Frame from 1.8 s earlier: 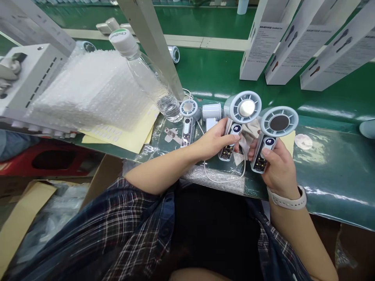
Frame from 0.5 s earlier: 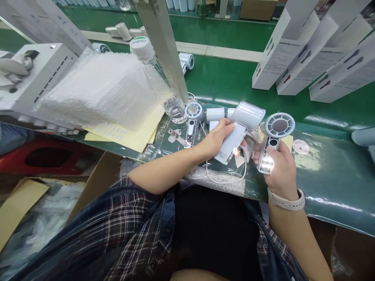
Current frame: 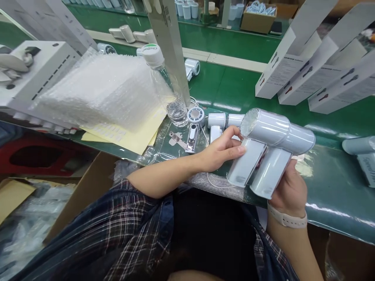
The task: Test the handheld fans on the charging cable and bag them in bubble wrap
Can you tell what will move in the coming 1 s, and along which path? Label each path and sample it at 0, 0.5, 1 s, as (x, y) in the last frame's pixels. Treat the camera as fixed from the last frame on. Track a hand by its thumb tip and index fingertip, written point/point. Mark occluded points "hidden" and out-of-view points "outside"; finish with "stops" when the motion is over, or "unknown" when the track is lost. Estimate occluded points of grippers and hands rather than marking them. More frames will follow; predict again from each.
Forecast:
light blue handheld fan: (282, 155) (286, 155) (297, 157)
left hand: (250, 148)/(240, 142) (251, 160)/(254, 152) (252, 153)/(256, 146)
right hand: (293, 156)/(267, 151) (291, 154)/(268, 148) (310, 158)/(284, 149)

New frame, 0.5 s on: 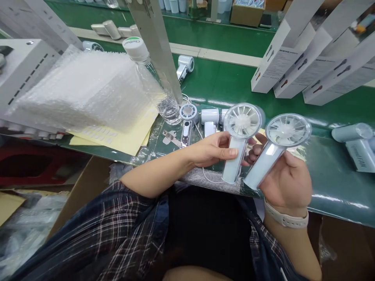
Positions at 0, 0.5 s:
light blue handheld fan: (277, 146) (287, 147)
right hand: (282, 145)/(260, 141) (299, 147)/(275, 140)

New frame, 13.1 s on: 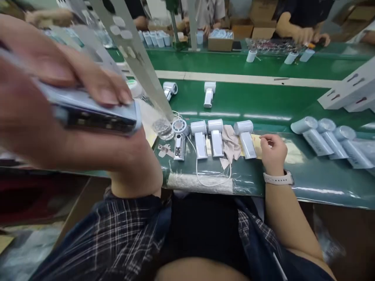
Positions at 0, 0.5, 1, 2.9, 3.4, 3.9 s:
light blue handheld fan: hidden hidden outside hidden hidden (223, 70)
light blue handheld fan: (209, 93) (209, 93) (214, 94) (261, 136) (260, 139) (260, 139)
right hand: (261, 144)/(258, 145) (248, 137)/(246, 137) (207, 115)/(210, 110) (258, 151)/(258, 145) (271, 154)/(278, 143) (270, 153)/(275, 146)

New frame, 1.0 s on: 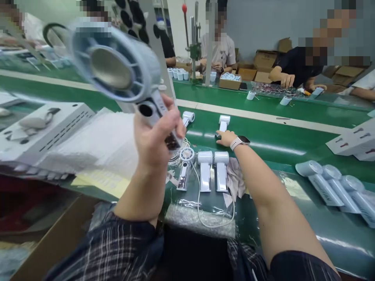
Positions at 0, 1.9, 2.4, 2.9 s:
light blue handheld fan: (132, 78) hidden hidden (243, 131)
light blue handheld fan: (223, 125) (267, 172) (266, 175) (266, 175)
right hand: (214, 141)/(217, 136) (263, 186)/(263, 179) (277, 192)/(284, 181) (276, 191)/(281, 183)

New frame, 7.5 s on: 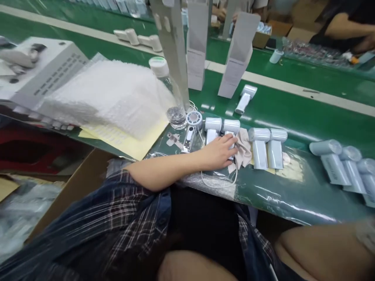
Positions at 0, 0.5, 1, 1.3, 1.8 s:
light blue handheld fan: hidden hidden (277, 141) (237, 148) (238, 147)
left hand: (230, 166)/(236, 153) (229, 165)/(234, 154) (241, 163)/(244, 139) (243, 147)/(238, 125) (245, 144)/(238, 132)

